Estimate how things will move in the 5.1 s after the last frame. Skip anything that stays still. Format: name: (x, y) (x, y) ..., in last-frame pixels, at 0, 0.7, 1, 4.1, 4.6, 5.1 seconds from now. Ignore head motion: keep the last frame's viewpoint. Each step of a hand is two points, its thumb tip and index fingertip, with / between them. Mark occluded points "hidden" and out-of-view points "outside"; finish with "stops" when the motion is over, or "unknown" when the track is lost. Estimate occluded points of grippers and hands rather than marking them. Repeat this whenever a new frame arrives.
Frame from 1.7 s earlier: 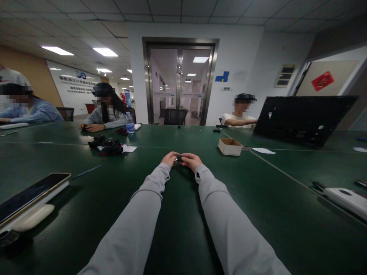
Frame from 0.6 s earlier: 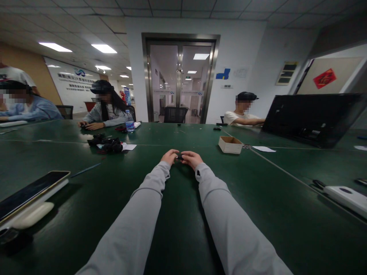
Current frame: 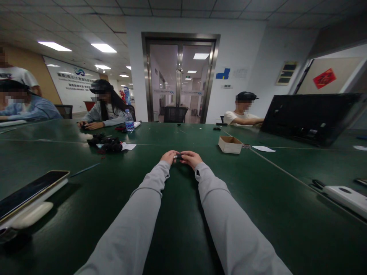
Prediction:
black binder clip: (13, 237) (13, 237) (13, 237) (170, 157) stops
black binder clip: (178, 156) (179, 156) (179, 157) hidden hidden (325, 223)

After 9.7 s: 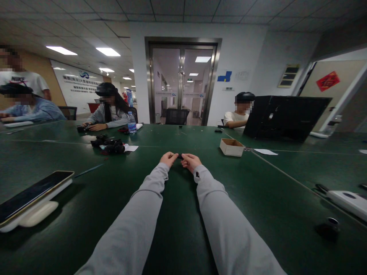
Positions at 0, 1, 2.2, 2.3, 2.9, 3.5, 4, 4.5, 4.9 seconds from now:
right hand: (181, 154)/(182, 156) (180, 157)/(181, 156) (180, 162)/(181, 155) (180, 162)/(181, 154) (181, 156)/(183, 155) (180, 158)/(182, 154) (180, 159)/(181, 154) (181, 157)/(182, 154) (181, 156)/(183, 154)

